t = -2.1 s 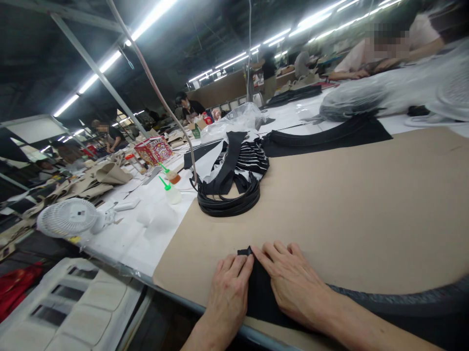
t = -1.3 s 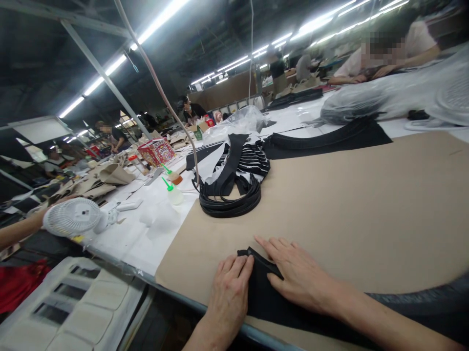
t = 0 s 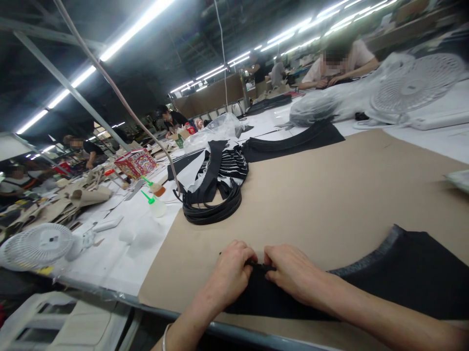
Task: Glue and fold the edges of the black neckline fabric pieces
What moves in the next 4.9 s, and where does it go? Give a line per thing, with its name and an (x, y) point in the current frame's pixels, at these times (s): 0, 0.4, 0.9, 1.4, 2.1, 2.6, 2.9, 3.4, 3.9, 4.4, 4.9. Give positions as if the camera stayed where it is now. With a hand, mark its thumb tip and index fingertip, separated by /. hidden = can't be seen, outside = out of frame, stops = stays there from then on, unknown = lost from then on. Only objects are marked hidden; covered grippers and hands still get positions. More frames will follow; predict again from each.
black curved neckline fabric piece: (341, 283) (337, 283) (334, 279) (331, 278) (331, 279) (332, 278) (336, 275) (325, 299) (325, 299) (324, 294) (334, 290)
left hand: (245, 266)/(259, 267) (247, 266)/(261, 266) (249, 260)/(263, 263) (252, 268)/(265, 261) (245, 276)/(260, 263) (246, 278)/(259, 260) (246, 280)/(260, 260) (268, 274)/(280, 267) (271, 271)/(290, 273) (279, 287)/(292, 268) (279, 289)/(301, 271)
right hand: (276, 274)/(269, 270) (273, 269)/(264, 267) (274, 265)/(264, 265) (273, 266)/(265, 270) (283, 278)/(265, 272) (279, 275)/(262, 272) (282, 271)/(265, 265) (293, 274)/(289, 270) (303, 273)/(297, 276) (315, 274)/(317, 282) (335, 273)/(339, 283)

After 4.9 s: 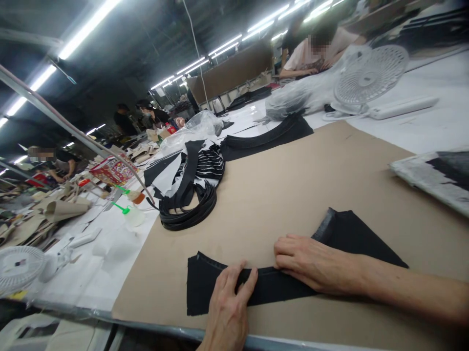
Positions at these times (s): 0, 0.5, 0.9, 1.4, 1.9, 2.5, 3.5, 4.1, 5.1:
black curved neckline fabric piece: (282, 285) (285, 287) (287, 287) (294, 287) (284, 301) (289, 302) (295, 301) (284, 306) (250, 300)
left hand: (236, 290)/(257, 270) (250, 288)/(269, 267) (248, 288)/(270, 274) (270, 303)/(284, 275) (262, 288)/(270, 273) (270, 289)/(279, 279) (277, 313)/(287, 285) (282, 318)/(276, 285) (286, 286)/(305, 276)
right hand: (284, 269)/(288, 277) (294, 265)/(299, 277) (299, 270)/(302, 280) (301, 270)/(303, 279) (293, 280)/(290, 281) (298, 275)/(292, 280) (308, 281)/(304, 287) (308, 285)/(303, 294) (313, 275)/(314, 283)

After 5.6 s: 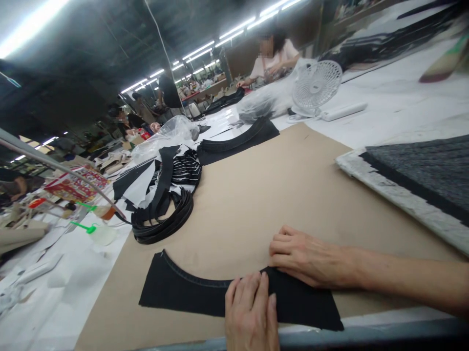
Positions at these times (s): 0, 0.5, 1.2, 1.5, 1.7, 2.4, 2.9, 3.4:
black curved neckline fabric piece: (222, 302) (234, 301) (235, 303) (234, 303) (234, 302) (235, 304) (234, 304) (230, 306)
left hand: (265, 296)/(269, 275) (269, 271)/(282, 260) (274, 284)/(283, 260) (272, 284)/(284, 263) (273, 280)/(284, 256) (281, 278)/(292, 252) (284, 276)/(293, 253) (285, 281)/(291, 253)
right hand: (282, 267)/(280, 272) (289, 258)/(291, 262) (300, 255)/(297, 261) (303, 253)/(299, 258) (306, 253)/(299, 258) (325, 238)/(299, 239) (325, 260)/(298, 252) (322, 258)/(293, 247)

